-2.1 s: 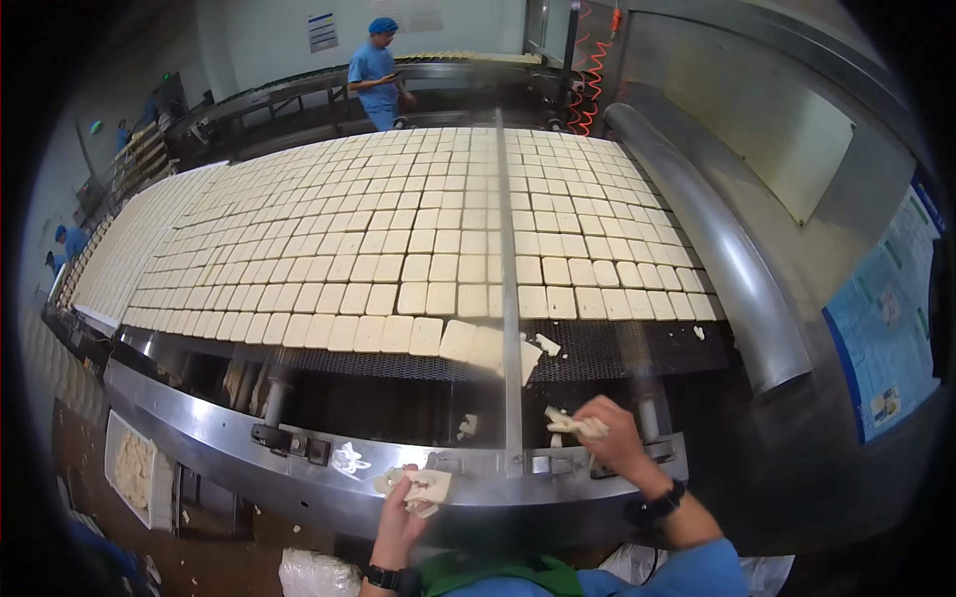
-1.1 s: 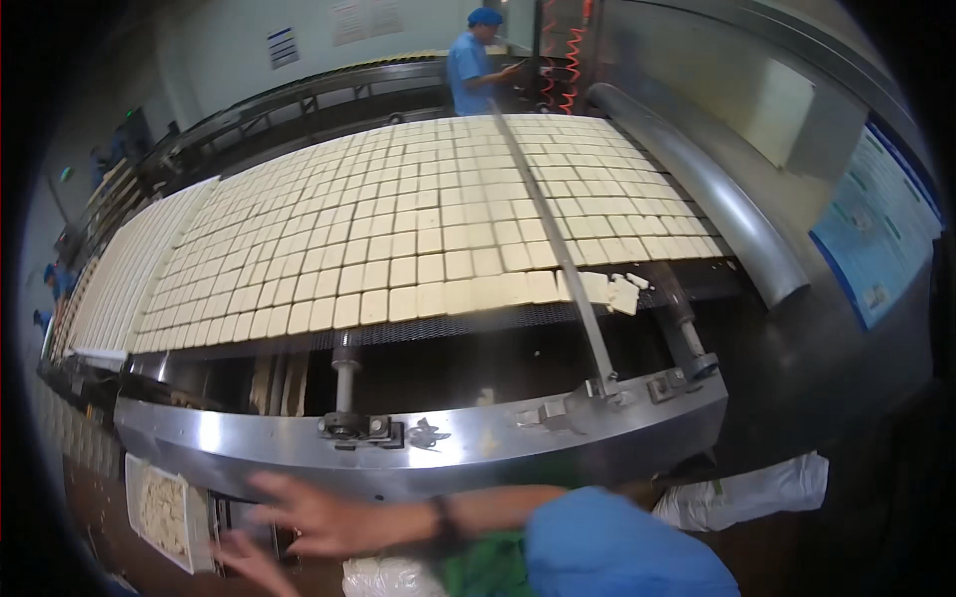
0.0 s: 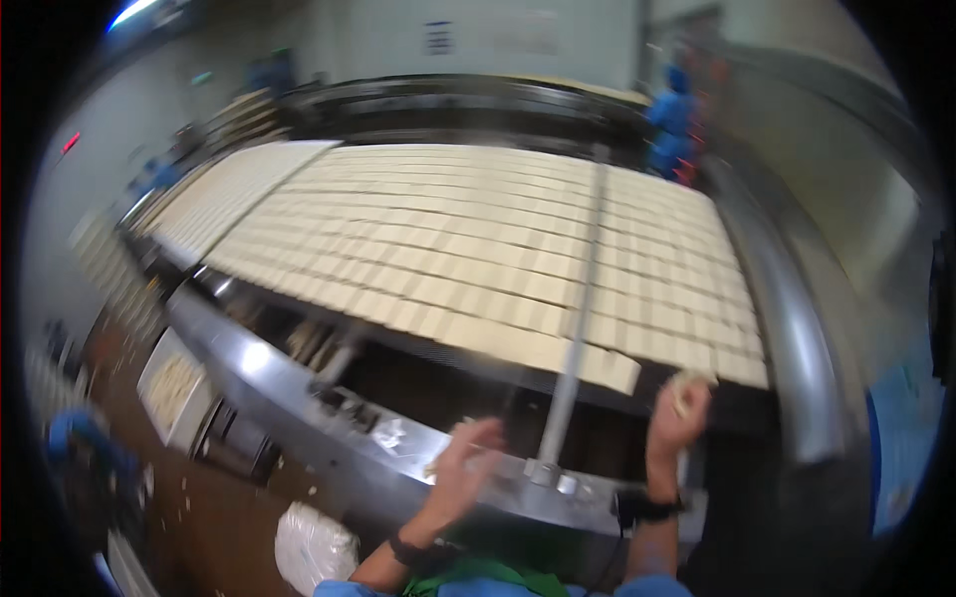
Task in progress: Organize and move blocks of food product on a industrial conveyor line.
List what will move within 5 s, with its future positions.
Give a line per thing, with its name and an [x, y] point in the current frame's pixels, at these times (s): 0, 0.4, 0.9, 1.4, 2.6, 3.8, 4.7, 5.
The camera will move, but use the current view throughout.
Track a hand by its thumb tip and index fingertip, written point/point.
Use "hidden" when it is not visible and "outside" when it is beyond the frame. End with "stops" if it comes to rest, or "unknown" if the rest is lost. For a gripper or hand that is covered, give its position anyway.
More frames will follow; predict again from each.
small pale dough slice: [689, 388] [364, 516] [198, 565] hidden hidden hidden hidden hidden
left hand: [501, 453]/[500, 421] [373, 484]/[397, 470] [205, 565]/[211, 555] [141, 518]/[154, 509] [108, 401]/[113, 401] [104, 373]/[104, 377] [106, 318]/[107, 320] [111, 318]/[111, 322]
right hand: [667, 385]/[678, 391] [368, 522]/[373, 508] [203, 572]/[202, 566] [146, 509]/[147, 507] [151, 376]/[156, 375] [125, 327]/[127, 328] [123, 308]/[125, 310] [127, 293]/[129, 293]

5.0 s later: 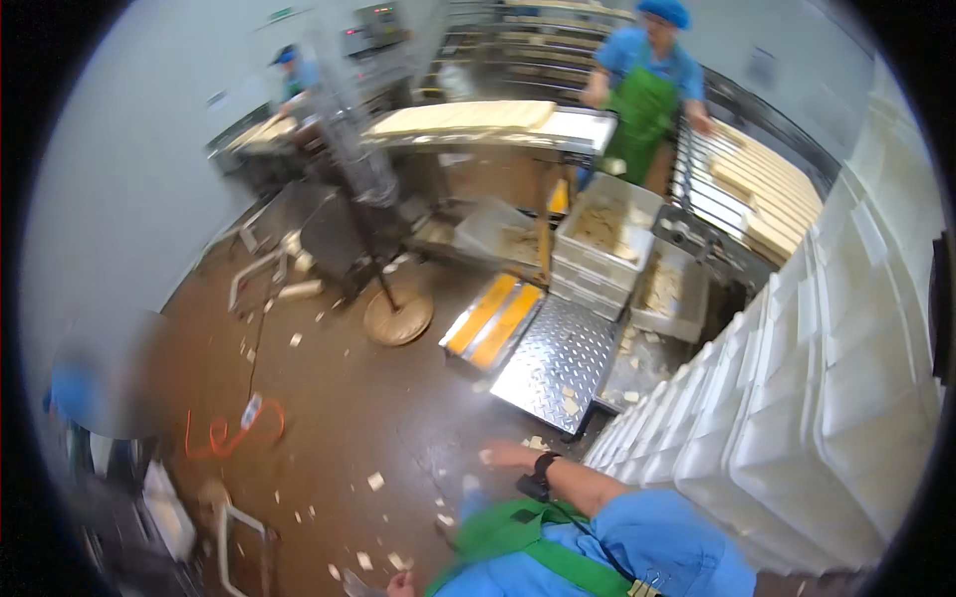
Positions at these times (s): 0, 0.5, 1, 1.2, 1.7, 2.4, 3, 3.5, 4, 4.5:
long beige dough block: hidden [518, 116] [518, 116] [518, 116] [527, 118] [561, 127] [568, 132] [677, 139] [710, 174] [718, 172]
left hand: [407, 565]/[401, 565] [467, 298]/[464, 287] [506, 188]/[495, 179] [511, 153]/[494, 146] [524, 137]/[506, 130] [539, 138]/[526, 126] [543, 141]/[532, 131] [634, 141]/[644, 125] [685, 161]/[693, 160] [658, 163]/[675, 159]
right hand: [488, 457]/[481, 449] [624, 272]/[638, 255] [583, 172]/[589, 158] [570, 147]/[571, 138] [535, 116]/[540, 109] [593, 127]/[598, 133] [586, 126]/[595, 129] [718, 163]/[728, 173] [731, 203]/[745, 206] [673, 168]/[698, 167]

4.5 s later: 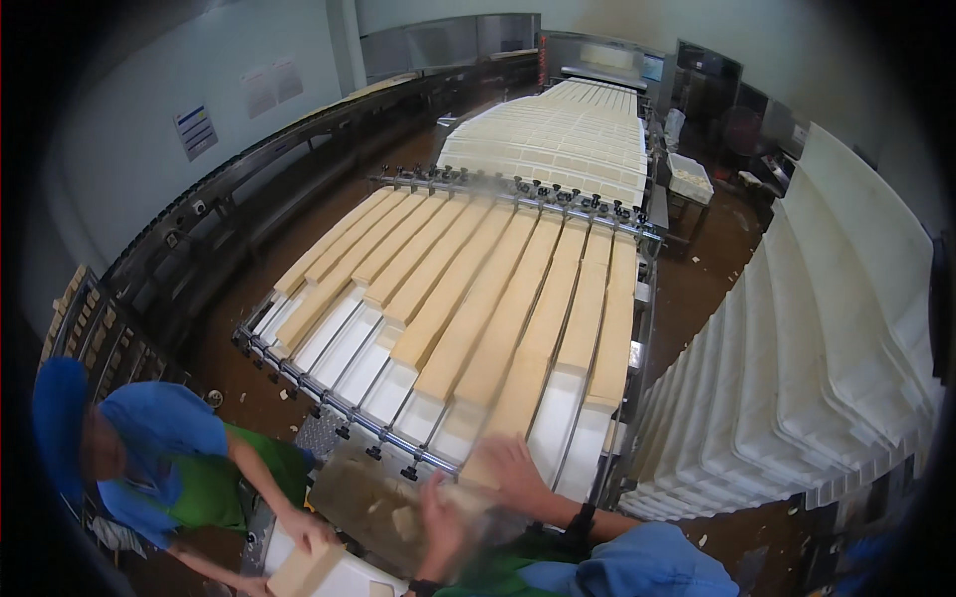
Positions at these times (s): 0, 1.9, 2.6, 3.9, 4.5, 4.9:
long beige dough block: hidden hidden outside [330, 592] outside [471, 474]
left hand: [452, 505]/[442, 474] [399, 576]/[375, 562] outside outside outside [459, 549]/[417, 522]
right hand: [478, 490]/[480, 448] [579, 414]/[588, 371] outside [296, 537]/[302, 531] [319, 558]/[319, 536] [512, 403]/[522, 392]

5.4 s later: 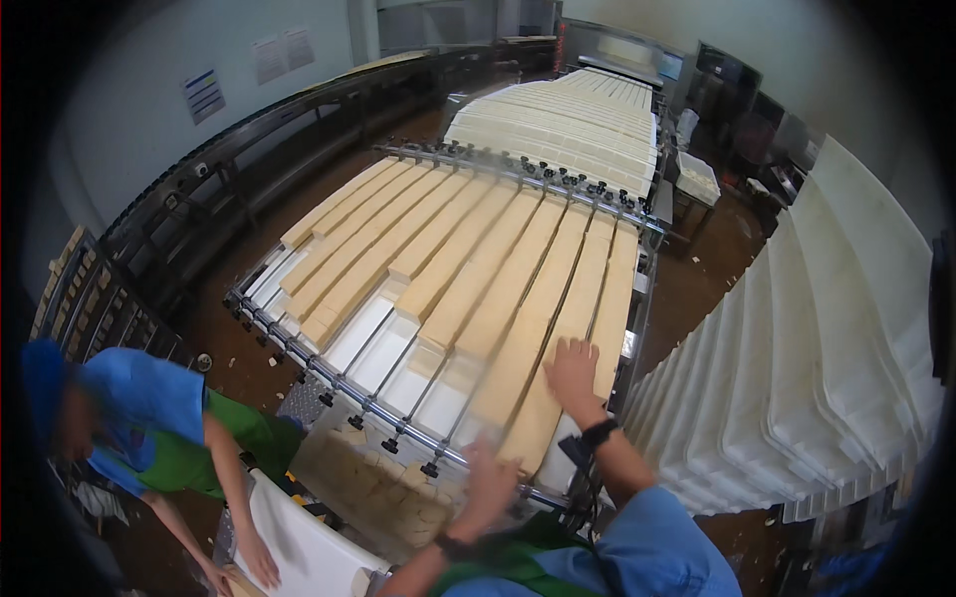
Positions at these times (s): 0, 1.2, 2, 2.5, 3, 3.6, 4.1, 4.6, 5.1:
long beige dough block: hidden outside outside [303, 567] [351, 410] [394, 352] [389, 357] [403, 333] [403, 333]
short beige dough chunk: hidden hidden hidden hidden hidden hidden hidden [347, 401] [591, 412]
left hand: [517, 460]/[484, 428] outside outside outside [332, 467]/[293, 445] [349, 400]/[323, 372] [348, 411]/[330, 395] [344, 440]/[324, 414] [375, 537]/[368, 512]
right hand: [544, 365]/[562, 349] outside/[249, 590] [248, 571]/[245, 556] [287, 536]/[289, 514] [362, 354]/[370, 334] [368, 384]/[380, 359] [348, 405]/[366, 370] [349, 421]/[347, 378] [587, 434]/[606, 387]

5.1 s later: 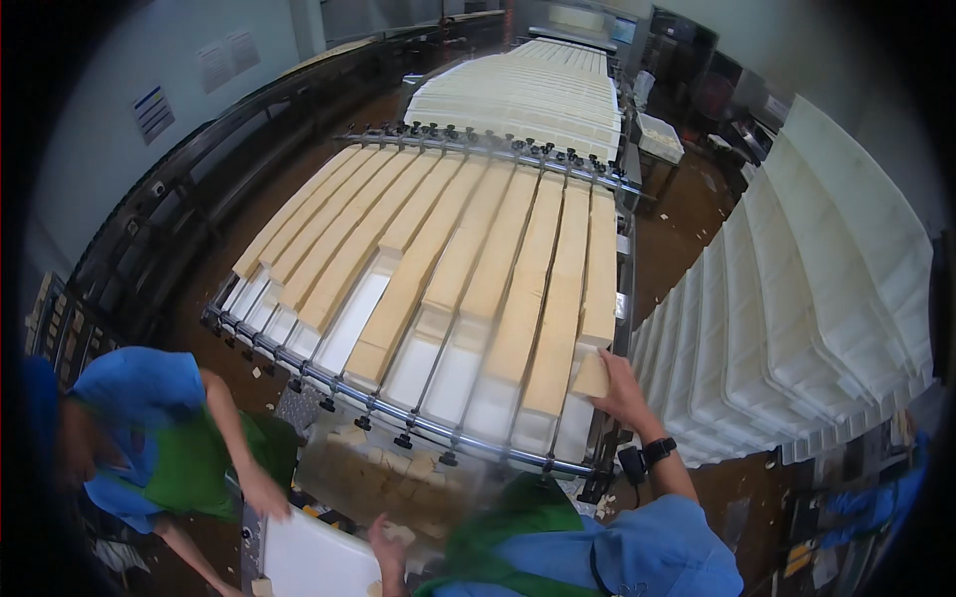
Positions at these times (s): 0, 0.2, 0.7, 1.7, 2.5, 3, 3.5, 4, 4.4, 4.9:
short beige dough chunk: [592, 375] [587, 365] [588, 328] hidden hidden hidden hidden hidden hidden hidden
long beige dough block: hidden hidden hidden outside outside outside [337, 516] [397, 390] [401, 382] [412, 345]
left hand: [398, 539]/[385, 515] [401, 539]/[390, 514] [372, 554]/[349, 538] outside outside outside [356, 564]/[316, 560] [396, 441]/[350, 413] [400, 431]/[351, 405] [379, 420]/[349, 393]
right hand: [591, 397]/[602, 348] [588, 391]/[586, 341] [575, 365]/[581, 319] outside [293, 542]/[293, 533] [300, 550]/[306, 544] [348, 455]/[349, 433] [408, 331]/[427, 322] [407, 329]/[425, 312] [389, 422]/[388, 381]

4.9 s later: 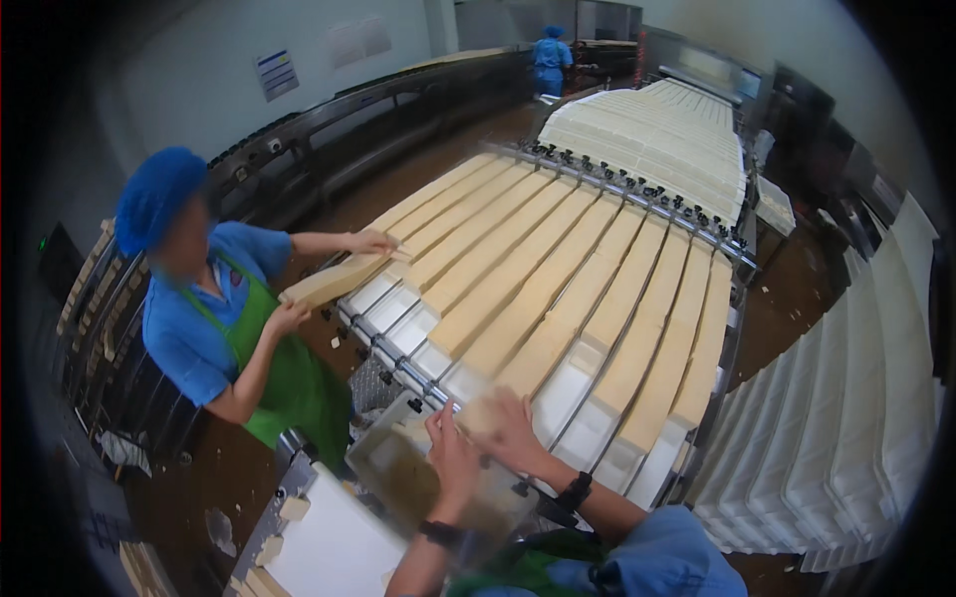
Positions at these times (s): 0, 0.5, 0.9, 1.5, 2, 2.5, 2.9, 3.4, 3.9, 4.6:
short beige dough chunk: hidden hidden [471, 419] [678, 432] [681, 424] hidden hidden hidden hidden hidden
long beige dough block: hidden hidden hidden hidden hidden outside outside outside [330, 573] [466, 476]
left hand: [467, 435]/[446, 401] [446, 465]/[424, 443] [471, 447]/[458, 429] [442, 519]/[436, 504] [450, 526]/[446, 515] [373, 589]/[353, 580] outside outside outside [453, 524]/[415, 500]
right hand: [475, 438]/[486, 400] [476, 436]/[495, 403] [464, 429]/[483, 401] [665, 451]/[699, 415] [669, 446]/[687, 407] [677, 406]/[687, 380] [323, 555]/[301, 544] [280, 570]/[274, 553] [325, 517]/[330, 491] [516, 399]/[532, 384]

